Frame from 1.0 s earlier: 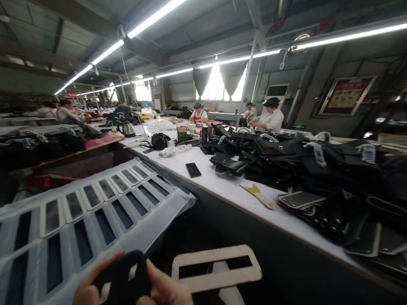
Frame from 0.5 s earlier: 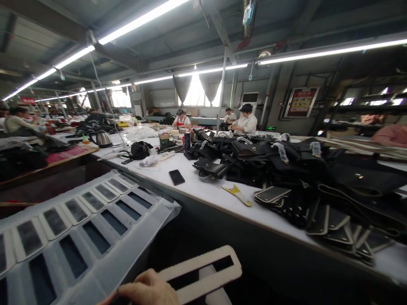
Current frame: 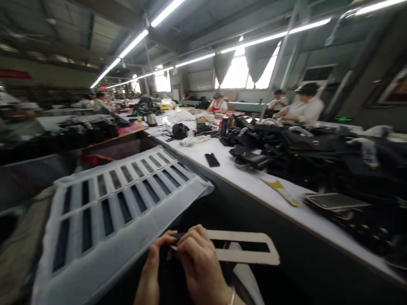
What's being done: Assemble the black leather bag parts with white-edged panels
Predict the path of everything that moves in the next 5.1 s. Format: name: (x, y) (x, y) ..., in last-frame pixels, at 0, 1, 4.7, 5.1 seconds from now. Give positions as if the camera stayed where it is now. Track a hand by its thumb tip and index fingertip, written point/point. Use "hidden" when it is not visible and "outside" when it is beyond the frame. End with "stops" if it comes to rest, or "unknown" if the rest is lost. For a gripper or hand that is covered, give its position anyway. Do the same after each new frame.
black leather bag part with white tabs: (172, 271) (168, 283) (168, 276) (163, 280)
left hand: (154, 248)/(170, 249) (159, 252)/(167, 259) (145, 248)/(161, 244) (144, 250)/(159, 245)
right hand: (182, 248)/(176, 261) (182, 272)/(178, 262) (174, 275)/(181, 270) (173, 267)/(184, 282)

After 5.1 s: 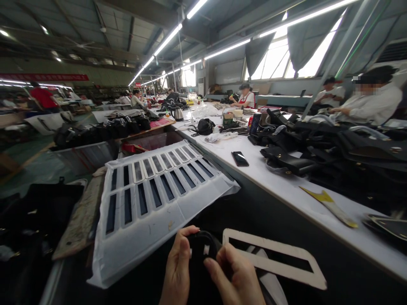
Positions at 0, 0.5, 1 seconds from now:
left hand: (185, 236)/(194, 234) (196, 249)/(197, 231) (193, 255)/(190, 228)
right hand: (209, 258)/(220, 276) (206, 254)/(218, 271) (204, 248)/(210, 240)

